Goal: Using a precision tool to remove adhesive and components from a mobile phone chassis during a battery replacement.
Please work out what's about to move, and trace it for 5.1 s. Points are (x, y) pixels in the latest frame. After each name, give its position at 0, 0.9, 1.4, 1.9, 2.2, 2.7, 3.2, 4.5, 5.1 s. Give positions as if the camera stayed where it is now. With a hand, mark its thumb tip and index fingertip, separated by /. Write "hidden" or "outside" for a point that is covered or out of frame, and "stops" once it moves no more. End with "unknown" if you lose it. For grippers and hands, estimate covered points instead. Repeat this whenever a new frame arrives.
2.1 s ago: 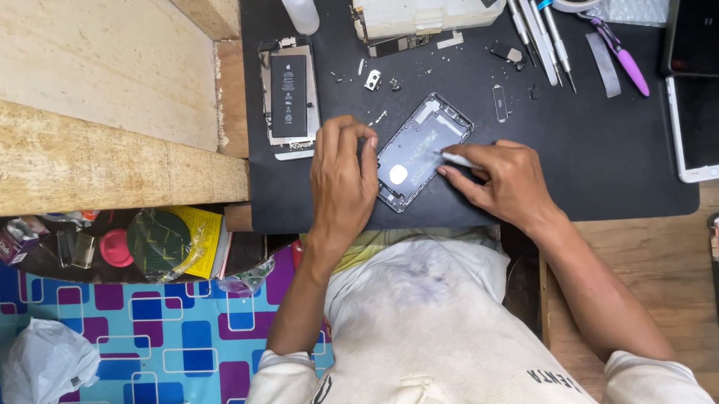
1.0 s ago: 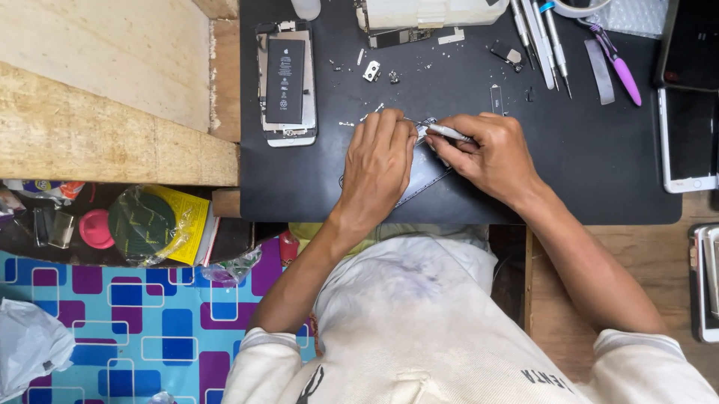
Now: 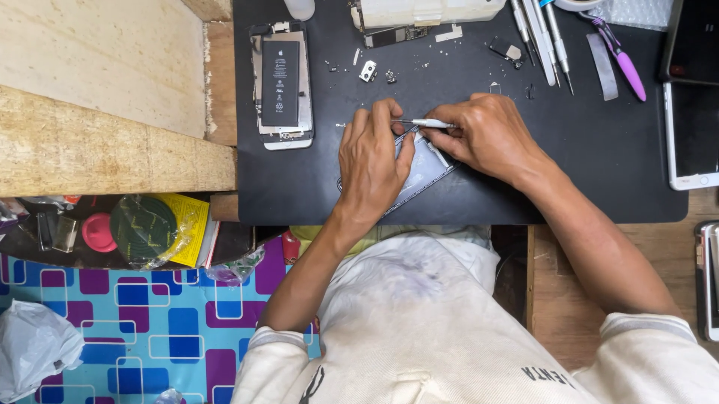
silver precision screwdriver: (434, 123) (460, 154) (458, 153) (457, 153) (457, 152) (457, 152) (470, 151) (409, 109) (474, 119)
left hand: (407, 139)/(400, 116) (410, 134)/(405, 109) (412, 133)/(405, 106) (411, 132)/(410, 107) (412, 132)/(407, 106) (412, 132)/(407, 106) (412, 132)/(402, 114) (403, 130)/(396, 140) (407, 131)/(400, 134)
right hand: (435, 133)/(428, 128) (451, 154)/(449, 150) (452, 153)/(449, 149) (449, 153)/(448, 151) (449, 153)/(448, 151) (448, 152)/(447, 150) (458, 146)/(454, 139) (401, 110)/(398, 107) (474, 113)/(469, 115)

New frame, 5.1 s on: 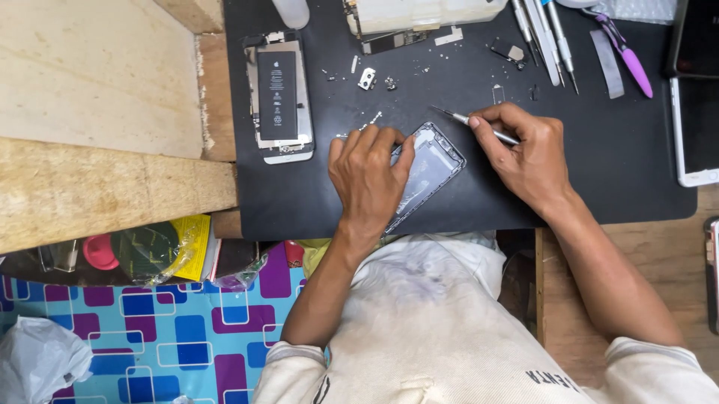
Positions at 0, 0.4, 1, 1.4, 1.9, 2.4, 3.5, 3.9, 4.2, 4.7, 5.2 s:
silver precision screwdriver: (476, 125) (478, 127) (461, 151) (461, 150) (460, 150) (461, 150) (473, 128) (482, 132) (480, 162) (465, 160) (462, 159)
left hand: (408, 141)/(401, 145) (412, 141)/(411, 135) (413, 141)/(415, 129) (412, 141)/(415, 137) (412, 140)/(415, 136) (412, 139)/(414, 130) (412, 140)/(413, 136) stops
right hand: (476, 119)/(471, 121) (483, 120)/(479, 128) (464, 137)/(460, 150) (462, 138)/(459, 149) (460, 140)/(456, 149) (462, 139)/(456, 146) (474, 119)/(474, 127) (483, 124)/(482, 129) (472, 153)/(473, 150) (457, 156)/(460, 154) (456, 158)/(457, 154)

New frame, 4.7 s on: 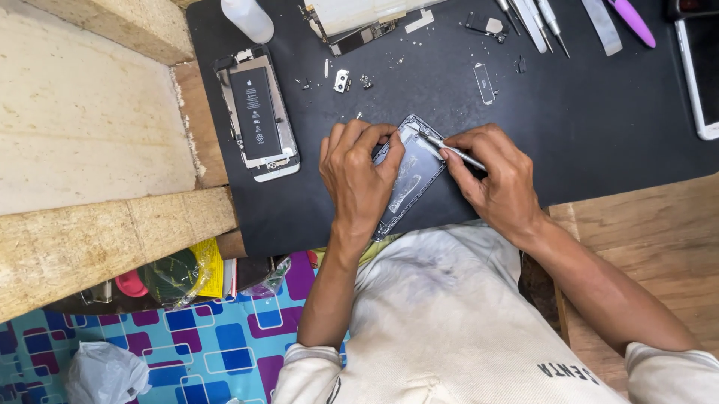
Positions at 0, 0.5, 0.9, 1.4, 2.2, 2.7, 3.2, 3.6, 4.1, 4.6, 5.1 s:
right hand: (443, 147)/(445, 145) (442, 150)/(442, 146) (441, 150)/(441, 146) (440, 151)/(439, 148) (440, 153)/(439, 147) (436, 153)/(433, 146) (436, 154)/(433, 145) (437, 153)/(430, 146) (431, 155)/(441, 138) (429, 154)/(439, 145) (431, 150)/(440, 147)

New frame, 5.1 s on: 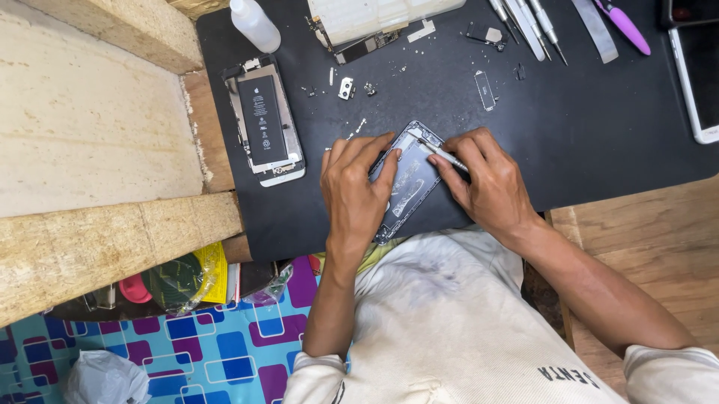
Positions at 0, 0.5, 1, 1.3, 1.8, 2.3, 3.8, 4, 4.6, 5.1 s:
grey phone chassis: (402, 181) (401, 180) (399, 179) (399, 180) (401, 177) (401, 164) (405, 159) stops
silver precision screwdriver: (445, 156) (445, 154) (444, 153) (444, 153) (454, 155) (401, 132) (480, 109) (480, 109) (433, 169) (429, 175)
left hand: (396, 153)/(394, 136) (397, 200)/(369, 175) (412, 221)/(368, 175) (412, 220)/(368, 174) (411, 212)/(373, 177) (419, 192)/(376, 173) (414, 196)/(374, 168) (415, 196)/(373, 168) (382, 175)/(371, 160) (380, 174)/(376, 165)
right hand: (434, 155)/(443, 151) (435, 154)/(441, 150) (434, 151)/(443, 149) (431, 152)/(443, 149) (443, 150)/(448, 144) (383, 133)/(383, 127) (470, 105)/(472, 95) (470, 105)/(472, 96) (419, 168)/(421, 161) (416, 174)/(416, 170)

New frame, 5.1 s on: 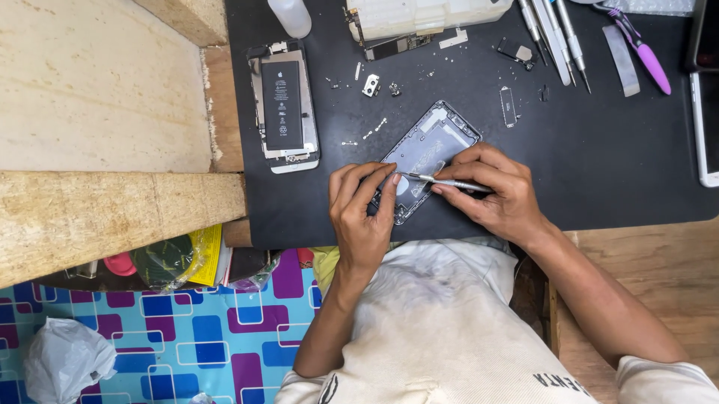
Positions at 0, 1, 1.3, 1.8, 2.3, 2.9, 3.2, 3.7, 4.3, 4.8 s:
silver precision screwdriver: (447, 182) (446, 182) (446, 183) (446, 183) (447, 182) (475, 161) (478, 152) (468, 148) stops
left hand: (398, 175)/(395, 165) (392, 174)/(397, 167) (391, 175)/(396, 166) (393, 174)/(396, 164) (395, 177)/(395, 163) (437, 205)/(391, 151) (431, 200)/(396, 156) (433, 199)/(400, 173) (433, 200)/(399, 175) (433, 201)/(401, 180)
right hand: (434, 179)/(435, 175) (433, 181)/(433, 175) (432, 182)/(434, 176) (432, 181)/(432, 175) (433, 180)/(433, 174) (460, 155)/(463, 146) (468, 145)/(471, 137) (459, 144)/(461, 137) stops

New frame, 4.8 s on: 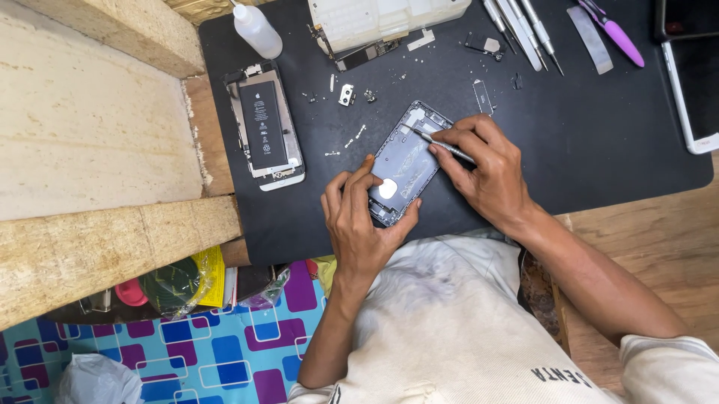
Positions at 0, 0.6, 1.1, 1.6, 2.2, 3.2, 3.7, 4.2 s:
grey phone chassis: (407, 163) (407, 164) (407, 163) (407, 164) (407, 164) (407, 168) (417, 184) (428, 198)
silver precision screwdriver: (443, 145) (441, 143) (441, 143) (442, 143) (442, 145) (465, 127) (470, 143) (424, 170)
left hand: (418, 201)/(383, 184) (417, 201)/(384, 192) (417, 201)/(384, 195) (417, 202)/(384, 196) (417, 201)/(384, 197) (415, 204)/(381, 200) (432, 240)/(394, 220) (438, 273)/(414, 246)
right hand: (432, 143)/(433, 136) (431, 142)/(435, 140) (428, 141)/(439, 141) (429, 142)/(443, 141) (426, 142)/(444, 140) (458, 135)/(457, 133) (470, 154)/(477, 159) (399, 213)/(418, 169)

